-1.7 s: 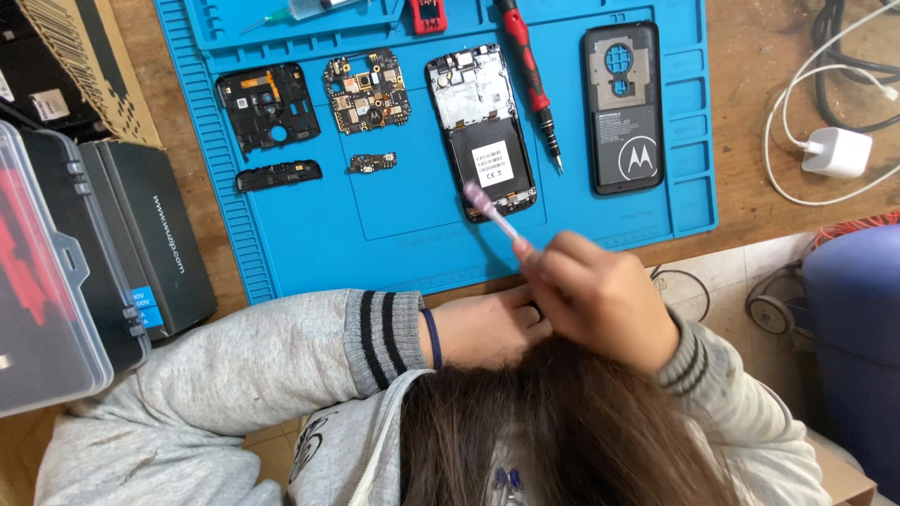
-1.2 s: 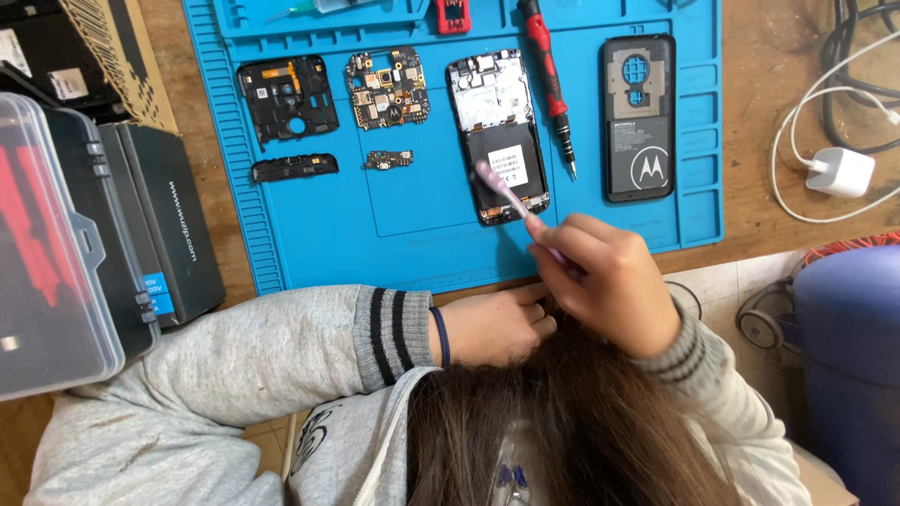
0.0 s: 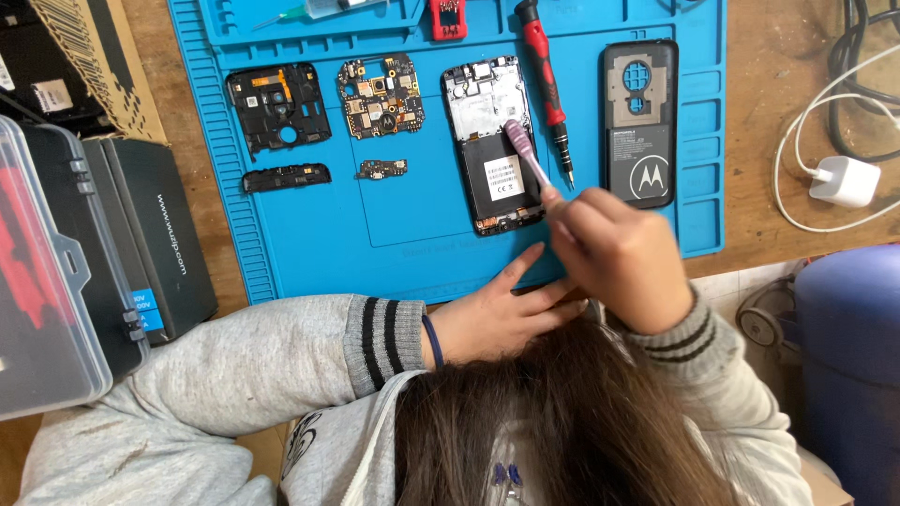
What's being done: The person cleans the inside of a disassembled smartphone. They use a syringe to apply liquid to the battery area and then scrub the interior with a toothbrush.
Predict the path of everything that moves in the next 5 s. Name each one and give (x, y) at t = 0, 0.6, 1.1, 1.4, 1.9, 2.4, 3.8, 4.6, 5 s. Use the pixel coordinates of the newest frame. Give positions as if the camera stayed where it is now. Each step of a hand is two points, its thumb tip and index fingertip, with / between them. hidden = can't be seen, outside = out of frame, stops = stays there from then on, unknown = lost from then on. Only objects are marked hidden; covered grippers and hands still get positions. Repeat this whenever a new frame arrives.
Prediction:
pink and white toothbrush: (548, 190) (591, 98) (595, 42) (594, 53) (594, 37) (568, 71) (553, 98) (557, 109) (589, 102)
left hand: (536, 340)/(583, 306) (533, 331)/(559, 306) (527, 290)/(584, 279) (524, 300)/(587, 290) (534, 305)/(591, 279) (536, 298)/(589, 277) stops
right hand: (551, 209)/(562, 224) (597, 142)/(612, 137) (633, 47)/(608, 44) (653, 55)/(604, 47) (650, 33)/(606, 36) (627, 53)/(578, 67) (628, 82)/(560, 100) (644, 92)/(573, 104) (671, 93)/(613, 102)

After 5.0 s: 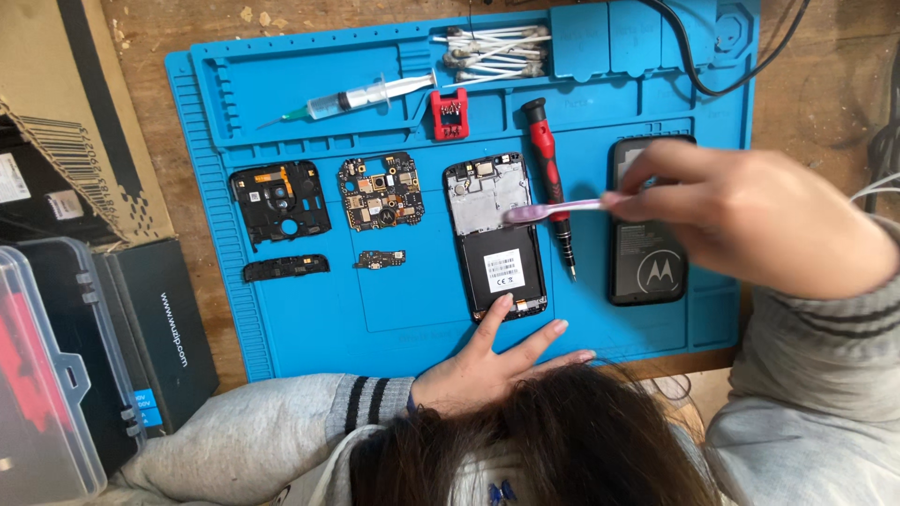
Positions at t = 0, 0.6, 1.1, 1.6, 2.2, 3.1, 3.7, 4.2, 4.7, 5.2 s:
pink and white toothbrush: (596, 204) (619, 201) (621, 205) (601, 198) (601, 175) (530, 231) (548, 229) (538, 210) (581, 193) (577, 188)
phone frame with silver plate and white label: (495, 238) (498, 248) (501, 249) (503, 255) (500, 256) (488, 269) stops
left hand: (538, 382)/(588, 368) (542, 386)/(589, 370) (542, 383)/(589, 366) (537, 372)/(584, 359) (542, 368)/(579, 341) (532, 383)/(570, 355) (527, 383)/(581, 364) (525, 351)/(583, 355) (524, 367)/(580, 359) (525, 370)/(580, 362)
right hand: (684, 204)/(620, 208) (711, 186)/(650, 200) (709, 185)/(644, 204) (664, 189)/(633, 201) (660, 242)/(621, 192) (566, 260)/(512, 208) (591, 251)/(579, 218) (574, 225)/(566, 219) (626, 201)/(622, 197) (620, 202)/(609, 201)

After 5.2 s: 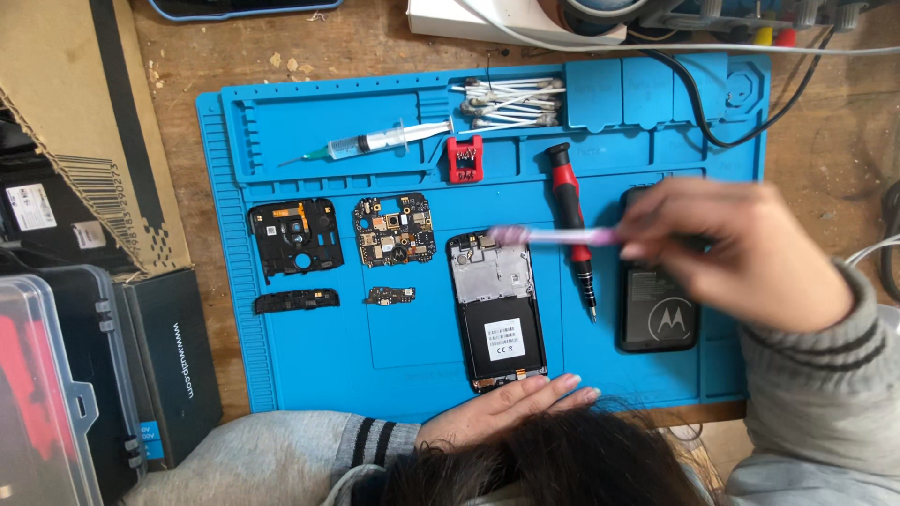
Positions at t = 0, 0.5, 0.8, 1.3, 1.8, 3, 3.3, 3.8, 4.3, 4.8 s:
pink and white toothbrush: (591, 236) (561, 260) (555, 262) (551, 249) (602, 243) (621, 242) (616, 275) (627, 255) (630, 274) (636, 253)
left hand: (533, 412)/(590, 408) (540, 418)/(590, 403) (533, 400)/(592, 403) (539, 411)/(592, 402) (533, 395)/(591, 402) (534, 391)/(596, 401) (537, 402)/(595, 402) (533, 390)/(595, 403) stops
right hand: (634, 252)/(623, 251) (596, 277)/(596, 273) (589, 272)/(586, 273) (586, 259)/(575, 260) (662, 246)/(644, 259) (694, 248)/(667, 261) (667, 283)/(647, 289) (689, 250)/(673, 265) (691, 266)/(667, 279) (690, 253)/(680, 264)

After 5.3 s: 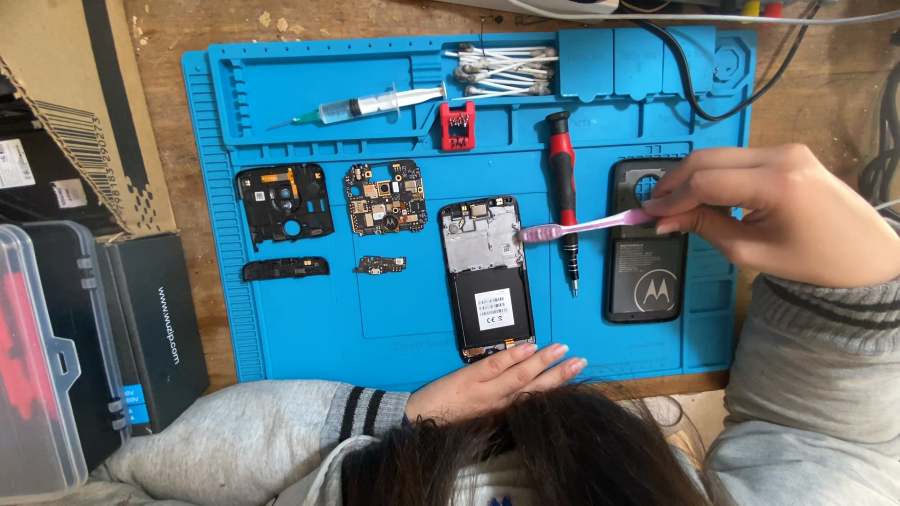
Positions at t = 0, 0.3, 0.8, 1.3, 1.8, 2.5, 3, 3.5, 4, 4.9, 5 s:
pink and white toothbrush: (622, 219) (615, 215) (615, 213) (608, 222) (604, 227) (598, 230) (595, 239) (606, 244) (614, 227) (621, 205) (627, 214)
right hand: (674, 221)/(658, 225) (663, 225)/(642, 217) (660, 215)/(649, 220) (658, 222)/(643, 227) (652, 222)/(635, 233) (646, 221)/(627, 236) (645, 231)/(627, 245) (657, 235)/(637, 251) (674, 209)/(647, 233) (669, 201)/(647, 213) (674, 212)/(661, 218)

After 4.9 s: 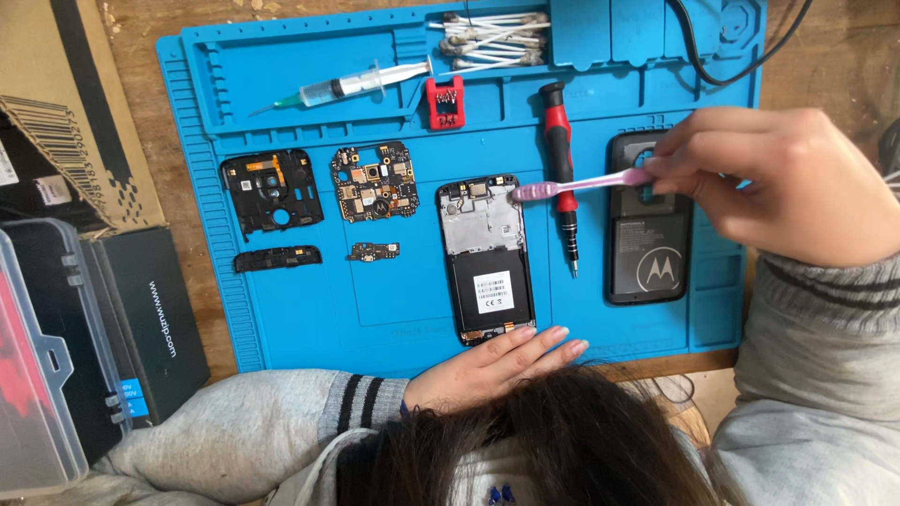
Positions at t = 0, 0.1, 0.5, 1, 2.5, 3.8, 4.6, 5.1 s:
pink and white toothbrush: (619, 179) (626, 188) (625, 184) (622, 182) (580, 166) (536, 198) (548, 174) (550, 177)
right hand: (670, 172)/(646, 186) (676, 184)/(661, 190) (679, 173)/(651, 185) (669, 178)/(656, 185) (643, 154)/(616, 175) (567, 190)/(566, 194) (589, 164)/(572, 179) (587, 165)/(574, 181)

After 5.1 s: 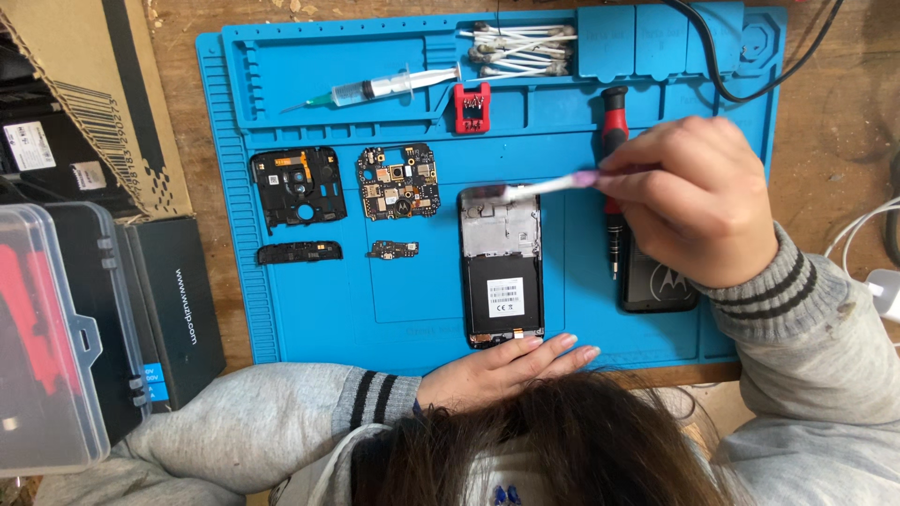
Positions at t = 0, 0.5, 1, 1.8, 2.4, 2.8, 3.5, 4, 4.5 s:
pink and white toothbrush: (574, 181) (578, 171) (592, 171) (597, 195) (598, 199) (597, 200) (587, 190) (587, 216) (591, 208)
right hand: (611, 171)/(597, 186) (648, 149)/(616, 167) (630, 153)/(623, 163) (641, 175)/(628, 156) (633, 179)/(620, 166) (628, 185)/(628, 177) (614, 194)/(617, 186) (627, 214)/(602, 223) (642, 203)/(605, 215)

